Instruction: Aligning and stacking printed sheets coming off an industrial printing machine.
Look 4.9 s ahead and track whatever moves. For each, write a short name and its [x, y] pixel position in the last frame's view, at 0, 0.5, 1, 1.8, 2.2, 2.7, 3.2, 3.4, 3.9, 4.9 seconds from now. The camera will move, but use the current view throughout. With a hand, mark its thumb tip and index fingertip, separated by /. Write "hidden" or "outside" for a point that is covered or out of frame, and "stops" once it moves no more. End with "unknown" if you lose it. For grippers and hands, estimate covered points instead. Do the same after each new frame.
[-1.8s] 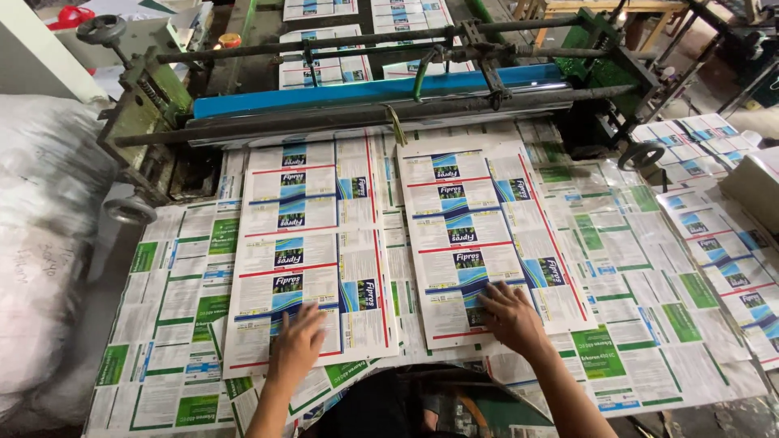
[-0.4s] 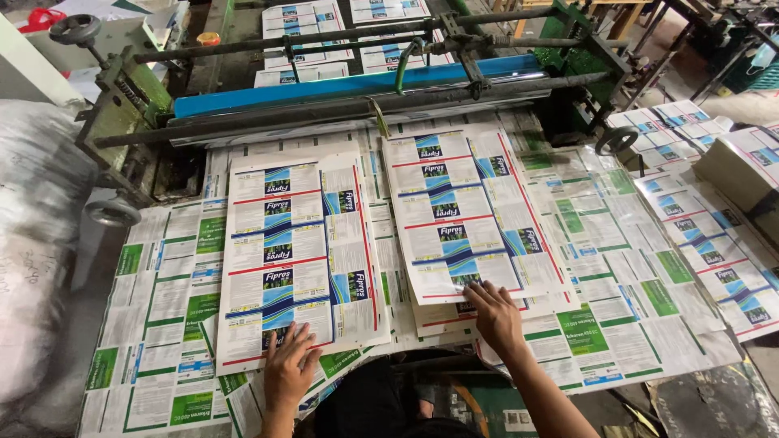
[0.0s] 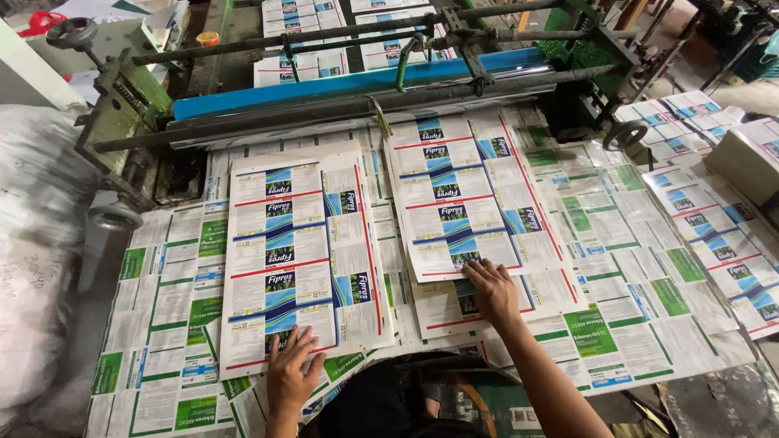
printed Fipros sheet: [469, 189] [469, 185] [472, 177] [396, 48] stops
printed Fipros sheet: [304, 259] [304, 259] [304, 259] [280, 241] [289, 220] [290, 185] [288, 47] stops
printed Fipros sheet: [505, 298] [505, 298] [505, 298] [505, 298] [505, 298] [505, 298] [505, 298] [475, 229] [480, 234] [456, 187]
left hand: [323, 349]/[317, 339] [324, 349]/[318, 340] [322, 349]/[316, 338] [291, 319]/[297, 308] [297, 303]/[312, 292] [303, 261]/[312, 249] [326, 349]/[318, 321] [333, 360]/[321, 326] [322, 350]/[321, 342] [323, 351]/[317, 348]
right hand: [480, 277]/[465, 264] [478, 274]/[465, 260] [476, 261]/[462, 249] [467, 249]/[465, 229] [465, 245]/[462, 229] [464, 248]/[459, 234] [472, 338]/[467, 293] [473, 329]/[466, 304] [492, 314]/[469, 304] [468, 269]/[452, 257]

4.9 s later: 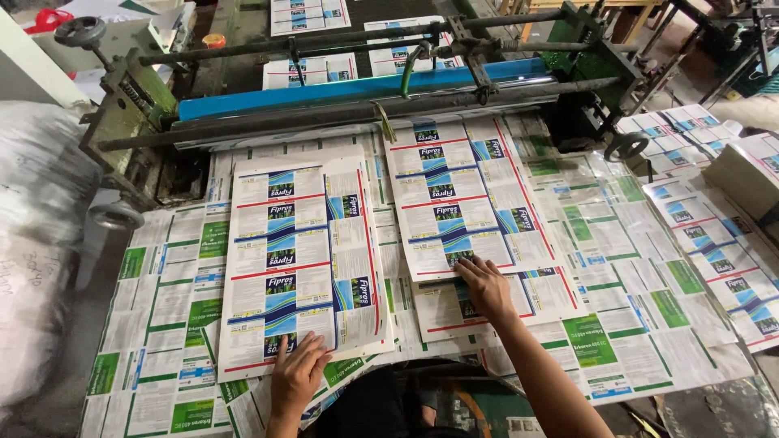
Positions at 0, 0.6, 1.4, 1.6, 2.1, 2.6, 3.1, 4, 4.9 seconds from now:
printed Fipros sheet: [465, 192] [468, 171] [447, 136] [447, 136] [447, 136] [447, 136] [447, 136] [447, 136] hidden
printed Fipros sheet: [304, 262] [304, 262] [302, 238] [303, 214] [312, 187] [301, 46] stops
printed Fipros sheet: [505, 301] [505, 301] [505, 301] [505, 301] [505, 301] [505, 301] [487, 224] [465, 189] [406, 53]
printed Fipros sheet: hidden hidden hidden [318, 296] [318, 296] [318, 296] [318, 296] [318, 296] [303, 254]
left hand: [328, 354]/[322, 351] [326, 356]/[324, 349] [316, 323]/[325, 312] [312, 300]/[323, 291] [316, 268]/[322, 258] [329, 356]/[320, 330] [322, 353]/[320, 336] [322, 353]/[317, 348] [296, 324]/[300, 316]
right hand: [473, 274]/[457, 262] [465, 259]/[455, 240] [466, 253]/[462, 240] [467, 250]/[462, 239] [465, 254]/[461, 241] [482, 334]/[476, 297] [503, 286]/[497, 285] [469, 269]/[458, 259] [467, 249]/[464, 240]

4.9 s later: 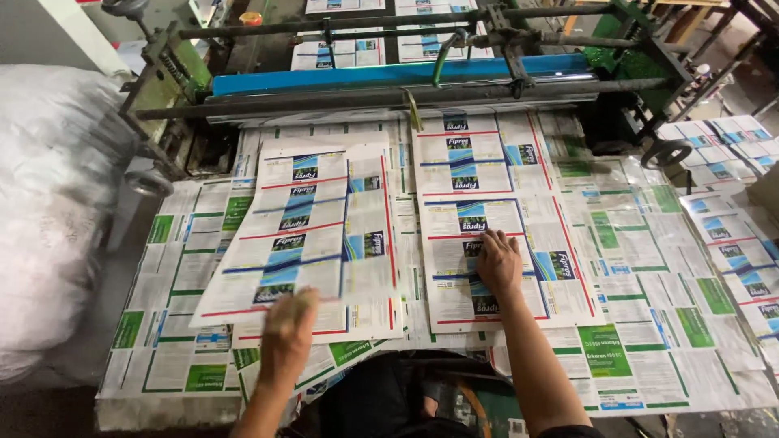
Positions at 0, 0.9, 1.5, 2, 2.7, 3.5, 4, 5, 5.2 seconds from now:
printed Fipros sheet: [307, 231] [318, 181] [325, 30] stops
printed Fipros sheet: [505, 258] [505, 258] [505, 258] [498, 227] [489, 191] [475, 146] stops
printed Fipros sheet: hidden [290, 264] [290, 264] [290, 264] [290, 264] [290, 264] [290, 238] [318, 167] [310, 156]
left hand: [308, 304]/[312, 297] [326, 255]/[335, 245] [336, 326]/[331, 300] [332, 334]/[330, 320] [330, 331]/[327, 326] [327, 335]/[326, 328] [314, 321]/[321, 314] [320, 238]/[328, 231] [327, 260]/[327, 253]
right hand: [485, 245]/[483, 236] [484, 246]/[481, 237] [486, 334]/[480, 290] [520, 287]/[503, 280] [488, 276]/[472, 264] [480, 250]/[476, 229] [481, 238]/[476, 224] [478, 238]/[474, 227] [478, 256]/[475, 245]

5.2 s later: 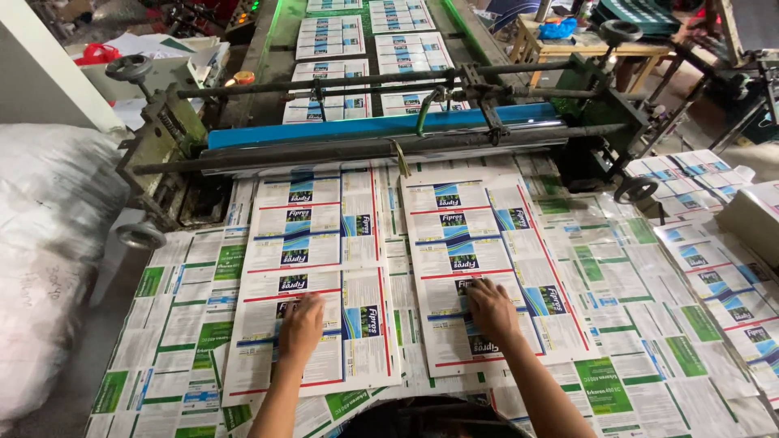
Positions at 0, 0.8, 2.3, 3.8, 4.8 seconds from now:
printed Fipros sheet: [489, 270] [486, 271] [478, 225] [418, 102] [418, 102]
printed Fipros sheet: [314, 331] [314, 331] [314, 331] [293, 247] [332, 117]
left hand: [320, 307]/[320, 300] [328, 389]/[324, 368] [327, 377]/[323, 368] [313, 312]/[320, 303] [337, 391]/[328, 359]
right hand: [471, 298]/[466, 287] [490, 350]/[482, 343] [473, 300]/[463, 288] [470, 287]/[468, 271] [484, 368]/[476, 335]

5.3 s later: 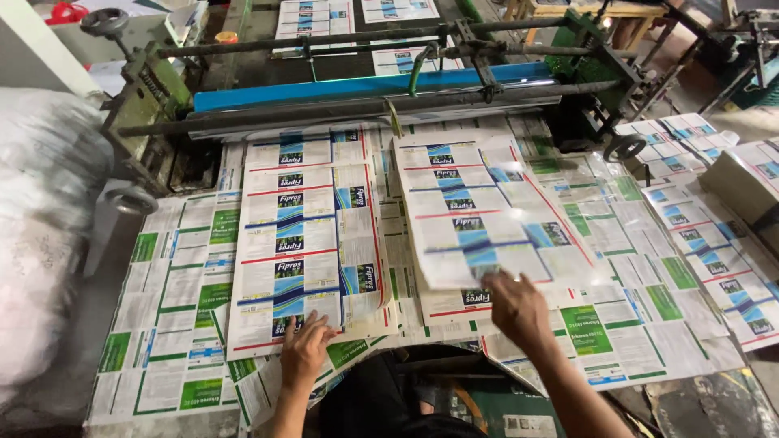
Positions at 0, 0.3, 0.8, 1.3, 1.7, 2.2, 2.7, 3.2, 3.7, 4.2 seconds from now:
printed Fipros sheet: [493, 217] [478, 213] [471, 177] [467, 146] [467, 146] [467, 146] [467, 146] [467, 146] [467, 146] hidden
printed Fipros sheet: [309, 255] [309, 255] [334, 228] [342, 232] [323, 227] [324, 195] [326, 175] [341, 52] stops
printed Fipros sheet: hidden hidden [507, 255] [507, 255] [507, 255] [507, 255] [507, 255] [507, 255] [480, 230] [481, 213]
left hand: [332, 331]/[328, 330] [332, 330]/[329, 327] [334, 331]/[329, 330] [331, 328]/[324, 334] [321, 311]/[325, 306] [327, 285]/[335, 280] [330, 251]/[339, 243] [332, 328]/[330, 309] [341, 342]/[331, 316] [334, 334]/[330, 331]
right hand: [501, 286]/[487, 280] [485, 304]/[468, 290] [469, 261]/[458, 246] [470, 252]/[466, 235] [470, 252]/[467, 236] [471, 251]/[468, 236] [470, 251]/[467, 240] [477, 318]/[476, 282] [492, 299]/[487, 294] [487, 307]/[471, 294]

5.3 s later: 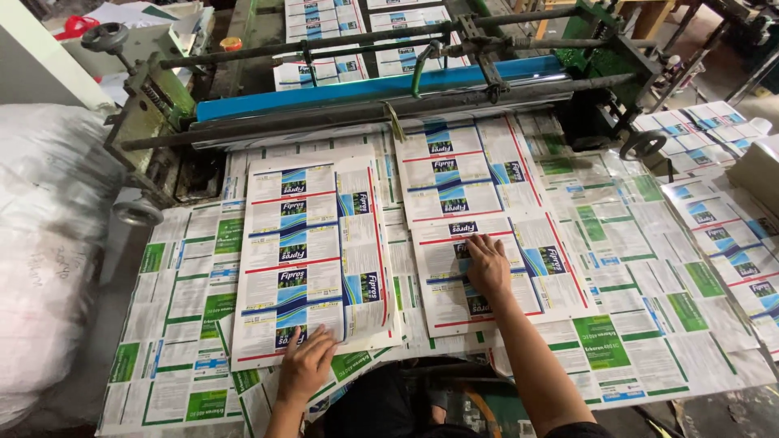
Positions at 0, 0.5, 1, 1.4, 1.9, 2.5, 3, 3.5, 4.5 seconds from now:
printed Fipros sheet: [312, 259] [300, 251] [318, 221] [315, 195] [303, 173] stops
printed Fipros sheet: [499, 270] [499, 270] [499, 270] [499, 270] [499, 270] [483, 227] [475, 218] [467, 181] [458, 149]
printed Fipros sheet: hidden hidden [310, 298] [310, 298] [310, 298] [310, 298] [310, 298] [310, 298] [312, 254]
left hand: [333, 345]/[332, 340] [323, 324]/[332, 318] [330, 302]/[342, 294] [327, 263]/[339, 257] [339, 333]/[335, 317] [337, 346]/[333, 329] [333, 345]/[330, 340] [334, 344]/[330, 340] [333, 345]/[339, 330]
right hand: [475, 257]/[468, 238] [473, 253]/[469, 241] [473, 252]/[469, 240] [473, 252]/[469, 240] [480, 309]/[479, 285] [500, 286]/[498, 287] [483, 304]/[468, 291] [472, 256]/[458, 244] [470, 253]/[468, 241]

